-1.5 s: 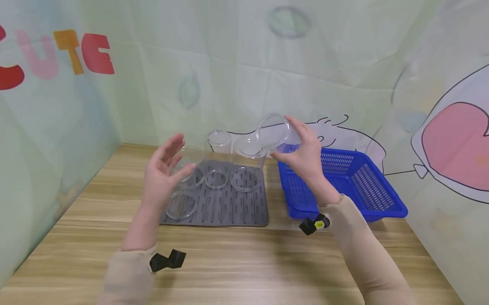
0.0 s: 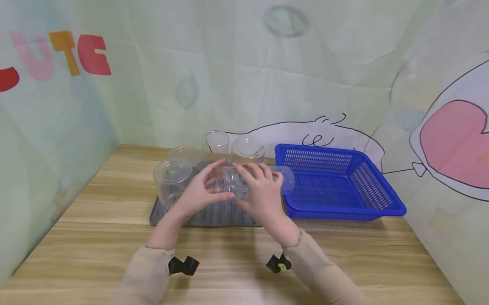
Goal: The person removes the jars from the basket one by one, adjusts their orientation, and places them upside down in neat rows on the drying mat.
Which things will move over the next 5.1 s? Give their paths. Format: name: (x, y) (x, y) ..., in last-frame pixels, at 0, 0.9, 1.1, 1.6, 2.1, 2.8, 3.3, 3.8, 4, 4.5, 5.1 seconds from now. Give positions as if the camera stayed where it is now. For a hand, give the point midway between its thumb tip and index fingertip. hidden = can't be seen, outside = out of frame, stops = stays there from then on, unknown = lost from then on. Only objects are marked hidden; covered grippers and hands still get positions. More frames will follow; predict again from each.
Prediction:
tall clear plastic jar: (254, 180) (242, 171) (244, 161) (249, 161) (256, 166) (258, 166) (257, 166) (253, 160) (248, 160) (235, 164) (220, 178)
left hand: (221, 175) (208, 168) (205, 164) (210, 168) (217, 170) (219, 170) (202, 160) (147, 144) (131, 145) (135, 163) (142, 178)
right hand: (227, 182) (248, 164) (275, 152) (282, 156) (280, 159) (280, 157) (279, 150) (268, 141) (260, 140) (237, 143) (215, 159)

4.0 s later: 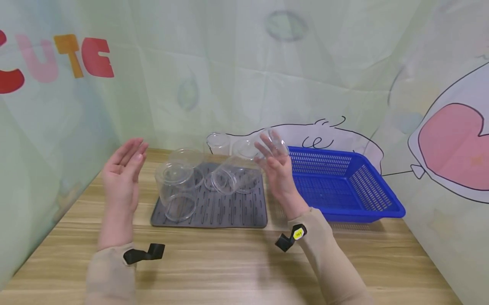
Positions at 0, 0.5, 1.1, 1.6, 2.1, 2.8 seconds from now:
tall clear plastic jar: (249, 162) (236, 166) (221, 179) (215, 187) stops
left hand: (133, 147) (136, 164) (143, 179) (148, 186) (150, 191) (151, 192)
right hand: (260, 142) (238, 145) (216, 161) (207, 169) (204, 169) (203, 168)

